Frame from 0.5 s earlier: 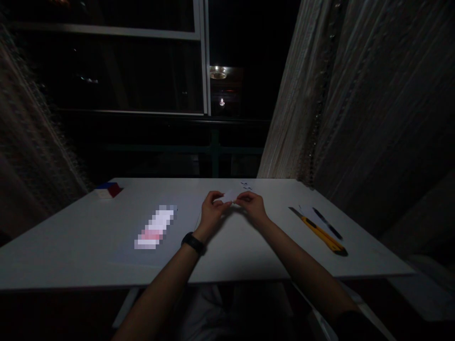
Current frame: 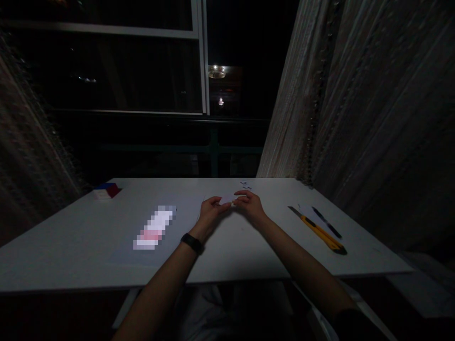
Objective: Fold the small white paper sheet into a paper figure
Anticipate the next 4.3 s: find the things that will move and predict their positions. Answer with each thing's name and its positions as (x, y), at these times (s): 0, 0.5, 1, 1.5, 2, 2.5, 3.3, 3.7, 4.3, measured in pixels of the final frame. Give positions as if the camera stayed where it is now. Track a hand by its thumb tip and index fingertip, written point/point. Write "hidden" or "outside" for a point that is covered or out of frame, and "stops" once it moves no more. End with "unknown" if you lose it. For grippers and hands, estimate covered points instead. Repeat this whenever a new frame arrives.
left hand: (232, 205)/(226, 201) (237, 213)/(233, 207) (239, 214)/(234, 210) (240, 214)/(234, 212) (238, 214)/(233, 210) (234, 212)/(235, 210) (238, 214)/(234, 211) stops

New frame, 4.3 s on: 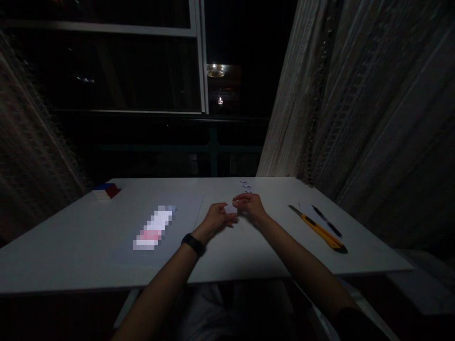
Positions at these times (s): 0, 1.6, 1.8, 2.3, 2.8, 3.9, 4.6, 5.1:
right hand: (233, 205)/(234, 202) (232, 203)/(234, 199) (234, 201)/(236, 197) (239, 198)/(241, 195) (237, 199)/(238, 197) (234, 201)/(235, 199) stops

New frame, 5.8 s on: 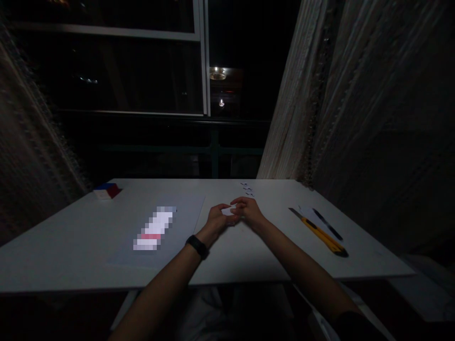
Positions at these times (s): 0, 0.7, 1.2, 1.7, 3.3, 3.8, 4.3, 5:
right hand: (231, 211)/(231, 205) (234, 209)/(234, 205) (239, 204)/(236, 208) (239, 206)/(237, 212) (238, 206)/(238, 211) stops

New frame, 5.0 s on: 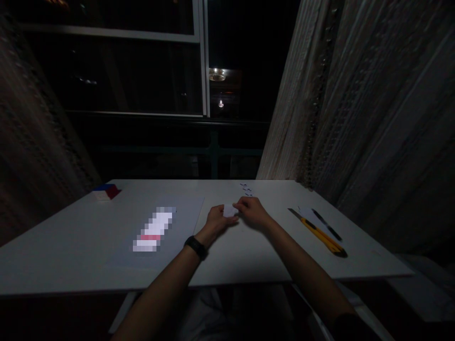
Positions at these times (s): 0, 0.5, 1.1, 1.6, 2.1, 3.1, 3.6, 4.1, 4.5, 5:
small white folded paper: (230, 210) (229, 210) (229, 201) (230, 202) (227, 200) (229, 203) stops
left hand: (239, 220)/(234, 212) (239, 219)/(234, 211) (232, 209)/(225, 201) (234, 208)/(228, 202) (226, 199)/(227, 205) (229, 200)/(227, 212) stops
right hand: (234, 205)/(237, 210) (233, 205)/(236, 210) (235, 199)/(238, 207) (238, 202)/(239, 207) (229, 208)/(230, 211) (226, 212)/(232, 216) stops

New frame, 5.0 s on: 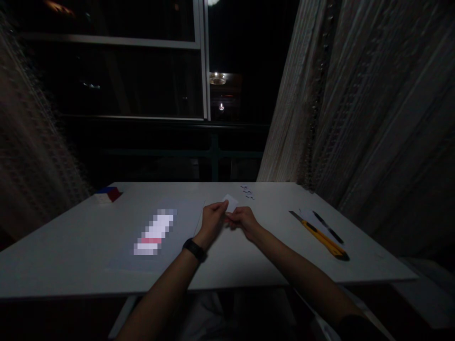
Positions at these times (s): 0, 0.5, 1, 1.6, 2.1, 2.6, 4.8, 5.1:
left hand: (229, 203)/(227, 214) (226, 202)/(226, 210) (230, 205)/(231, 210) (233, 209)/(230, 206) (233, 208)/(229, 210) (233, 208)/(229, 210) (235, 207)/(231, 205) (236, 207)/(233, 205)
right hand: (226, 215)/(230, 219) (236, 213)/(235, 199) (234, 216)/(231, 211) (233, 219)/(230, 215) (234, 215)/(231, 213) (233, 212)/(231, 210) (235, 203)/(234, 206) (235, 201)/(236, 205)

